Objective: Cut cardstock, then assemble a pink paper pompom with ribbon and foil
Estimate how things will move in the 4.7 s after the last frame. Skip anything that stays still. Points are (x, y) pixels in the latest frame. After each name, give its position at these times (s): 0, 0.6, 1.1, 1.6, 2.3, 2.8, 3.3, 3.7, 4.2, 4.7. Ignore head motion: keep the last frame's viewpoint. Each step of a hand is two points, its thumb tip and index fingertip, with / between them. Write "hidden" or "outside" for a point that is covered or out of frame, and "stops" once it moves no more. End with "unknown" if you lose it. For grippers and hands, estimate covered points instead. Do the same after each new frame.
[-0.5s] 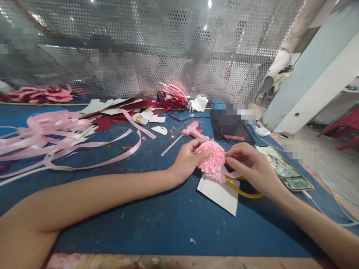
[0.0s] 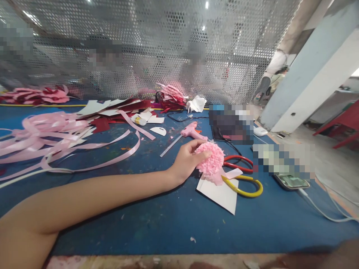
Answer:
pink paper pompom with ribbon tail: (210, 158) (212, 151) (217, 156) (222, 163) (205, 147) (206, 148) (209, 151) stops
left hand: (213, 153)/(212, 146) (211, 148)/(204, 143) (216, 155)/(206, 152) (221, 163)/(213, 156) (199, 144)/(209, 138) (198, 145)/(210, 139) (198, 150)/(212, 143) (202, 151)/(209, 142) (200, 150)/(206, 141) (203, 149)/(208, 139)

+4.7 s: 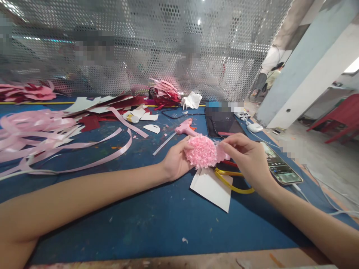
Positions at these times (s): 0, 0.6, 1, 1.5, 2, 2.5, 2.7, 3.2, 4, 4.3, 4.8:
pink paper pompom with ribbon tail: (201, 152) (200, 151) (200, 151) (199, 149) (200, 148) (200, 148) (200, 148) (199, 148) (204, 153) (196, 144) (191, 139)
left hand: (195, 148)/(200, 137) (192, 146)/(201, 136) (192, 146)/(200, 137) (191, 142)/(202, 135) (192, 142)/(202, 135) (203, 145)/(198, 137) (203, 144)/(198, 137) (203, 146)/(198, 138) (208, 151)/(203, 141) (199, 141)/(196, 132) (193, 133)/(193, 125)
right hand: (222, 144)/(221, 148) (222, 148)/(222, 153) (225, 144)/(225, 148) (221, 145)/(222, 151) (220, 142)/(222, 150) (219, 142)/(220, 149) (220, 143)/(219, 147) (220, 145)/(219, 147) (224, 139)/(224, 140) (221, 148)/(222, 154) (214, 163)/(217, 167)

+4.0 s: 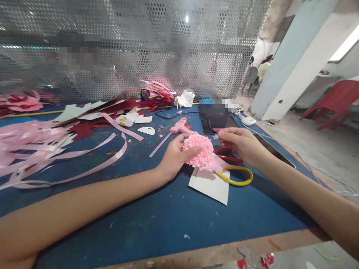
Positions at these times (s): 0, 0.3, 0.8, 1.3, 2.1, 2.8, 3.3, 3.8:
pink paper pompom with ribbon tail: (199, 151) (191, 142) (187, 138) (187, 137) (187, 136) (186, 137) (168, 148) (150, 150)
left hand: (203, 148)/(197, 139) (193, 140)/(191, 130) (187, 132)/(187, 124) (187, 131)/(186, 127) (186, 130)/(183, 127) (183, 132)/(184, 125) (165, 142)/(164, 132) (147, 144)/(148, 132)
right hand: (218, 135)/(218, 136) (215, 144)/(217, 150) (210, 159)/(214, 163) (210, 155)/(216, 157) (209, 155)/(215, 153) (220, 145)/(221, 145) (211, 171)/(203, 174) (218, 146)/(215, 149)

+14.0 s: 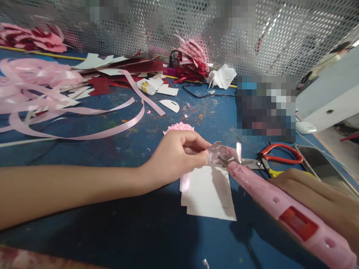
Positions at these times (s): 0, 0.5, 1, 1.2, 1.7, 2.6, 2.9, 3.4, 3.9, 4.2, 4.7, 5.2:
pink hot glue gun: (282, 205) (263, 137) (252, 95) (211, 103) (211, 111) stops
shiny pink foil piece: (222, 155) (220, 150) (229, 164) (229, 168) (231, 171) (233, 186) (234, 185) (233, 177) (239, 178) (236, 178) (235, 181) (232, 175)
left hand: (211, 157)/(214, 154) (212, 154)/(212, 149) (213, 163)/(214, 158) (213, 169)/(214, 164) (217, 163)/(217, 157) (233, 180)/(233, 172) (227, 167)/(225, 153) (231, 182)/(234, 158) (235, 189)/(248, 169) (232, 185)/(245, 164) (231, 182)/(244, 163) (226, 172)/(238, 171)

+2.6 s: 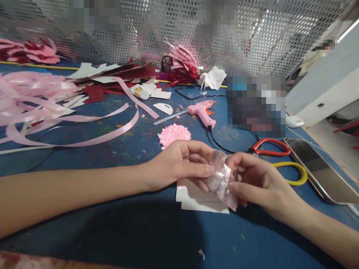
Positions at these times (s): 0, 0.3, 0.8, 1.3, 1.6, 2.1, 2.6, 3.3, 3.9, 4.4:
shiny pink foil piece: (222, 179) (223, 178) (222, 171) (227, 172) (225, 172) (224, 175) (222, 169) (222, 172) (220, 171) (221, 179)
left hand: (220, 173)/(221, 166) (216, 163)/(213, 149) (219, 176)/(223, 153) (223, 182)/(235, 162) (221, 178)/(232, 158) (220, 175)/(231, 157) (216, 168)/(227, 165) (218, 168)/(226, 165) (214, 163)/(222, 164) (216, 167)/(224, 170)
right hand: (226, 186)/(227, 175) (224, 192)/(220, 192) (223, 181)/(213, 178) (225, 182)/(218, 180) (223, 185)/(220, 195) (223, 181)/(212, 178) (226, 175)/(230, 173) (228, 168)/(227, 163) (228, 169)/(226, 168) (230, 172)/(228, 172)

